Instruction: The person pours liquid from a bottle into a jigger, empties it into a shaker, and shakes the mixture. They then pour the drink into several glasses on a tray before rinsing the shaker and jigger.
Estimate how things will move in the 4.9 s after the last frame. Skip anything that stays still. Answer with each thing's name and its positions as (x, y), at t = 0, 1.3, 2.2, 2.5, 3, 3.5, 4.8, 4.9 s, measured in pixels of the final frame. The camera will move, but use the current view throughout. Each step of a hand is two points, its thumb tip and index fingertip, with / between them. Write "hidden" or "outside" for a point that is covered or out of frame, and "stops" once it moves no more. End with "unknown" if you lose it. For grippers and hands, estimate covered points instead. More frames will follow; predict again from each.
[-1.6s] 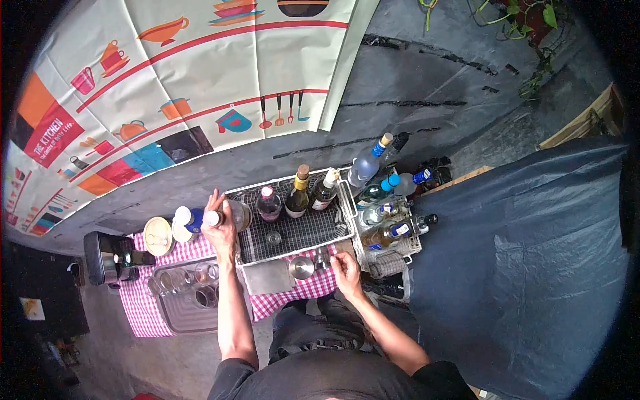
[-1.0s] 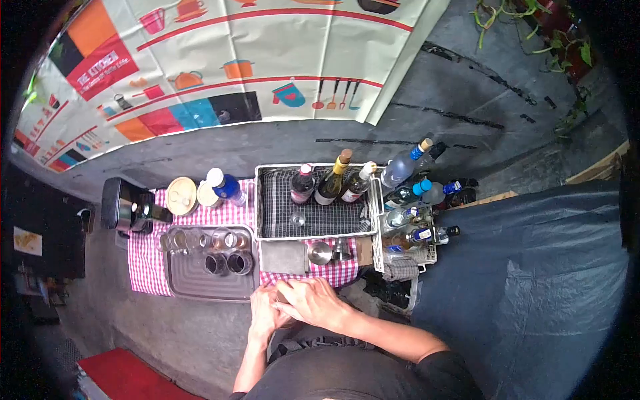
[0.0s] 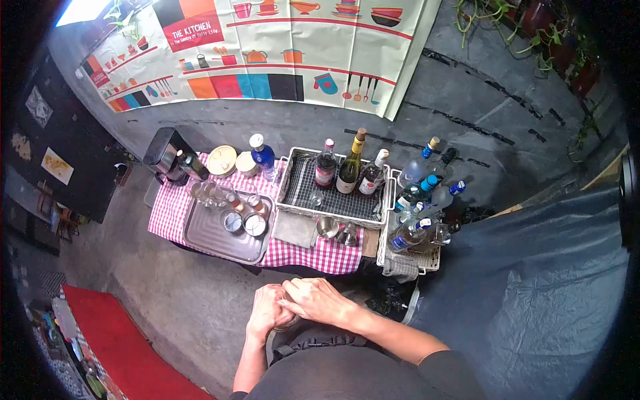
clear liquor bottle with white label: (284, 321) (230, 301) (239, 293) (240, 294) (237, 296) (235, 294) (274, 273) (277, 271)
brown cork stopper: (290, 297) (219, 287) (235, 282) (236, 281) (233, 284) (222, 285) (366, 236) (367, 234)
left hand: (296, 304)/(284, 299) (252, 302)/(250, 289) (257, 296)/(259, 281) (258, 298)/(261, 283) (257, 297)/(260, 280) (256, 296)/(257, 285) (275, 265)/(280, 258) (279, 264)/(284, 255)
right hand: (281, 302)/(290, 292) (231, 299)/(229, 277) (240, 292)/(250, 278) (239, 294)/(247, 277) (240, 295)/(247, 275) (231, 294)/(238, 276) (362, 245)/(365, 236) (363, 243)/(366, 234)

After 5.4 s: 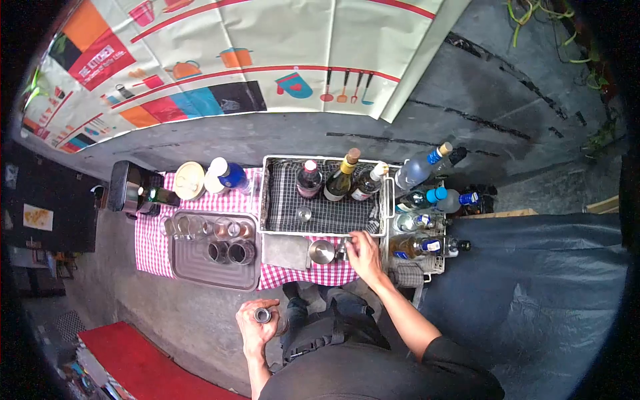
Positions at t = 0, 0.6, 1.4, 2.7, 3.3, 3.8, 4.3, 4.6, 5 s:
clear liquor bottle with white label: (274, 321) (261, 334) (276, 302) (272, 291) stops
clear glass jigger: (304, 214) (302, 214) (315, 269) stops
left hand: (273, 311)/(276, 304) (258, 326)/(258, 318) (296, 288)/(277, 283) (296, 281)/(287, 271) stops
right hand: (348, 246)/(352, 235) (302, 224)/(299, 206) (313, 283)/(312, 256) (317, 279)/(312, 256) stops

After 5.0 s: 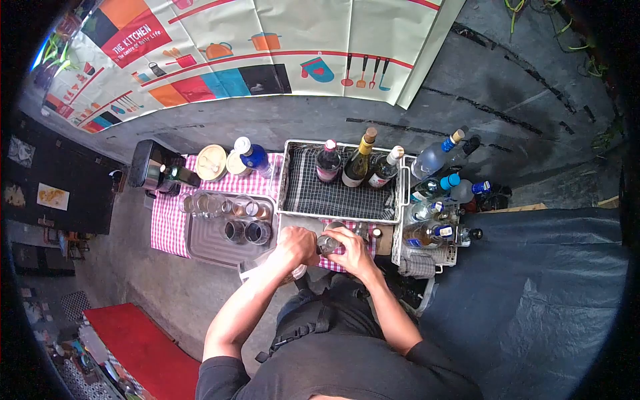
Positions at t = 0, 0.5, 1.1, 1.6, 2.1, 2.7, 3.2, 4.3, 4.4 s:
clear liquor bottle with white label: (284, 268) (288, 268) (296, 276) (295, 274) (295, 264) (292, 265) (292, 265) (298, 273) (297, 274)
clear glass jigger: (328, 244) (331, 244) (341, 235) (339, 237) (335, 242) (332, 243) (332, 243) (342, 235) (341, 235)
right hand: (329, 256)/(324, 233) (329, 256)/(329, 232) (343, 246)/(345, 222) (335, 248)/(337, 225) (335, 251)/(333, 229) (334, 254)/(331, 231) (334, 254)/(329, 232) (340, 247)/(344, 223) (341, 247)/(343, 223)

